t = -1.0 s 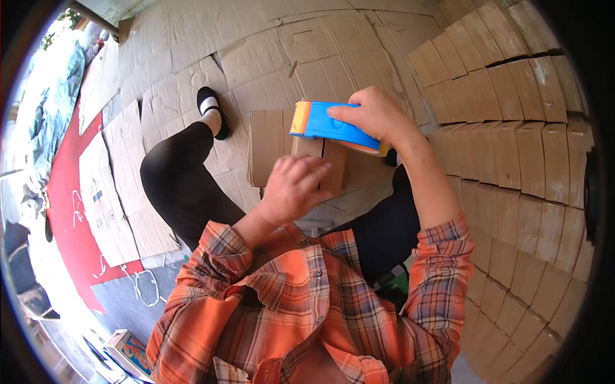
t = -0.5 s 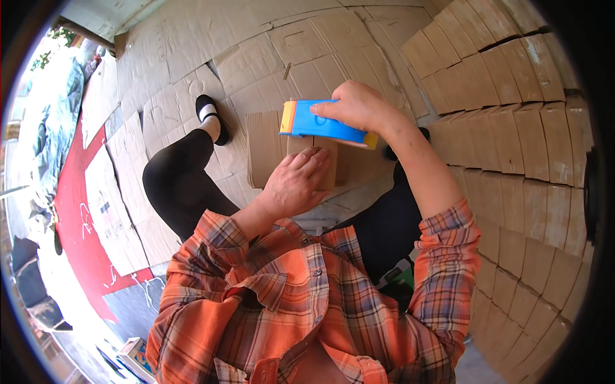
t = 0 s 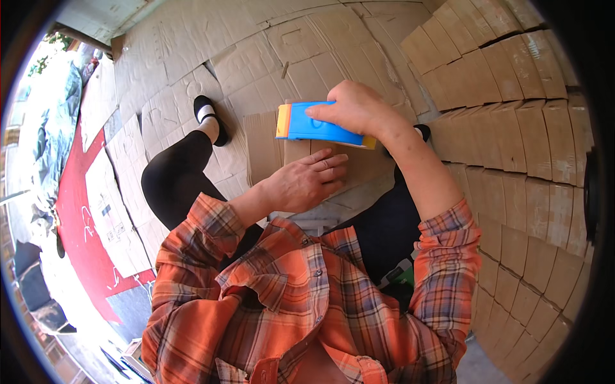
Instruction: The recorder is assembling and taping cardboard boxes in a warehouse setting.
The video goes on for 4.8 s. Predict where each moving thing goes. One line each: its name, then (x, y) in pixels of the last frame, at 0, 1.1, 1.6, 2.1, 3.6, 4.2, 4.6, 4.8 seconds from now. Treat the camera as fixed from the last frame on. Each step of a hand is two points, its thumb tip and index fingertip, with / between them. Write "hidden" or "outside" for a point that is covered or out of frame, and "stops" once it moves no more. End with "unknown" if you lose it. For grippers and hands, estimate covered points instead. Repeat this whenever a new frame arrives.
blue and orange tape dispenser: (324, 125) (332, 136) (334, 136) (337, 130) (397, 148) (362, 140) (364, 130) (367, 126)
small brown cardboard box: (310, 158) (315, 140) (316, 139) (306, 135) stops
left hand: (329, 198)/(340, 179) (330, 202)/(333, 190) (329, 200)/(332, 189) (323, 201)/(327, 187) (314, 190)/(318, 180) (317, 191)/(320, 181) stops
right hand: (314, 114)/(340, 116) (334, 130)/(353, 131) (343, 130)/(356, 132) (348, 119)/(354, 127) (409, 143)/(410, 146) (365, 134)/(379, 140) (354, 118)/(372, 126) (351, 113)/(373, 118)

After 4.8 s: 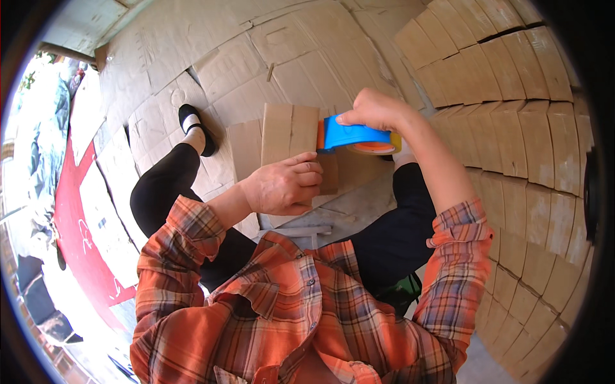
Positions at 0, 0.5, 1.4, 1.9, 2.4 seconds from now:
blue and orange tape dispenser: (358, 135) (362, 147) (352, 206) (340, 209) (331, 199)
left hand: (308, 205)/(312, 194) (313, 212)/(317, 197) (300, 177)/(313, 181) (258, 173)/(257, 179) (246, 162)/(245, 168)
right hand: (341, 122)/(365, 126) (353, 142)/(371, 138) (374, 206)/(375, 200) (353, 214)/(363, 204) (340, 199)/(355, 191)

